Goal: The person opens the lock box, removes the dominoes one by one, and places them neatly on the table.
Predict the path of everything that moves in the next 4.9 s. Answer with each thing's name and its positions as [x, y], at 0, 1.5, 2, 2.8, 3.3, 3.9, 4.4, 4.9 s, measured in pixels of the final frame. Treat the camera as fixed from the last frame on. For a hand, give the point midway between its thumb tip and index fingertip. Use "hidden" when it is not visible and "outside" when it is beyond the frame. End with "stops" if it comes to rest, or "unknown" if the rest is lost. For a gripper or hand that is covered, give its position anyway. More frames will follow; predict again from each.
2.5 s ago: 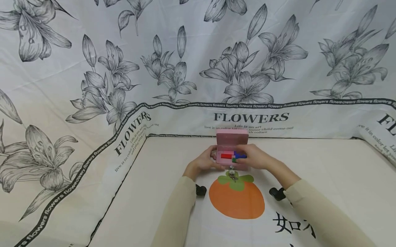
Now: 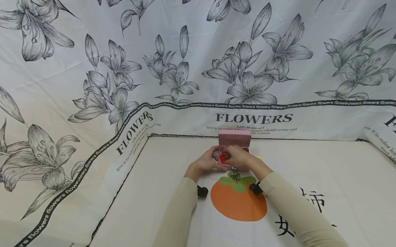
red domino: [223, 158] [222, 157] [226, 156] [236, 156] [246, 157] [262, 158] [267, 159] [266, 160]
right hand: [229, 159] [226, 159] [230, 157] [240, 157] [250, 158] [265, 159] [270, 161] [270, 161]

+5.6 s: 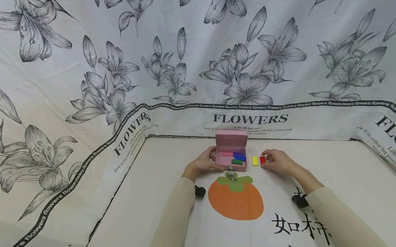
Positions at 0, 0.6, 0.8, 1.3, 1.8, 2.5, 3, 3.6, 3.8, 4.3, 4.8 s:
right hand: [267, 161] [270, 160] [267, 159] [256, 158] [245, 157] [242, 162] [240, 161] [241, 162] [241, 162] [239, 161] [238, 160]

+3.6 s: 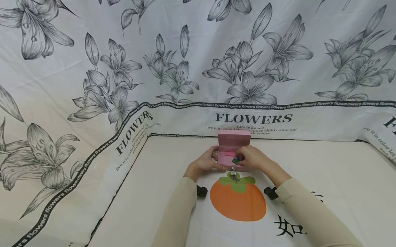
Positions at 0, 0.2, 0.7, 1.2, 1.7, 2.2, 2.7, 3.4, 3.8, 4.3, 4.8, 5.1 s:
green domino: [236, 161] [236, 161] [234, 160] [234, 161] [235, 162] [233, 161] [231, 160] [229, 160] [225, 158] [225, 152] [231, 151] [236, 152]
right hand: [243, 162] [244, 162] [241, 162] [241, 160] [242, 161] [241, 161] [237, 161] [234, 161] [231, 159] [231, 153] [236, 152] [241, 153]

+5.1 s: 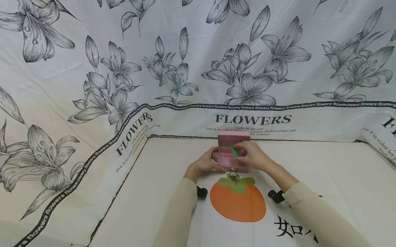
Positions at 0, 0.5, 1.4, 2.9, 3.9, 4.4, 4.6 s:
green domino: [235, 152] [245, 156] [262, 158] [274, 161] stops
right hand: [241, 153] [249, 157] [266, 160] [277, 163] stops

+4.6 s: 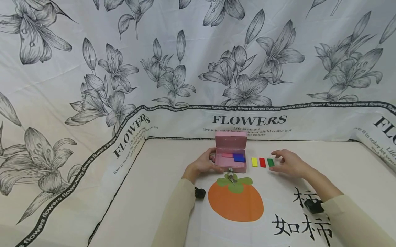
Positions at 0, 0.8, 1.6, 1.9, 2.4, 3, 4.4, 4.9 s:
right hand: [275, 161] [261, 159] [245, 160] [239, 158] [235, 157] [232, 157] [233, 160] [232, 161]

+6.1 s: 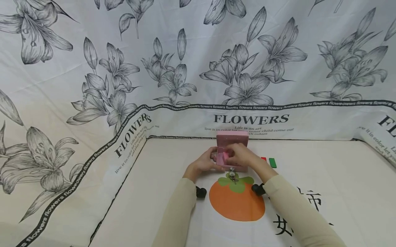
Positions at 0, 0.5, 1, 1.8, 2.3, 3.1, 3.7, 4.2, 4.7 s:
pink domino: [225, 156] [229, 155] [236, 156] [250, 156] [265, 155] [281, 160] stops
right hand: [230, 156] [235, 154] [240, 156] [254, 158] [269, 157] [284, 161] stops

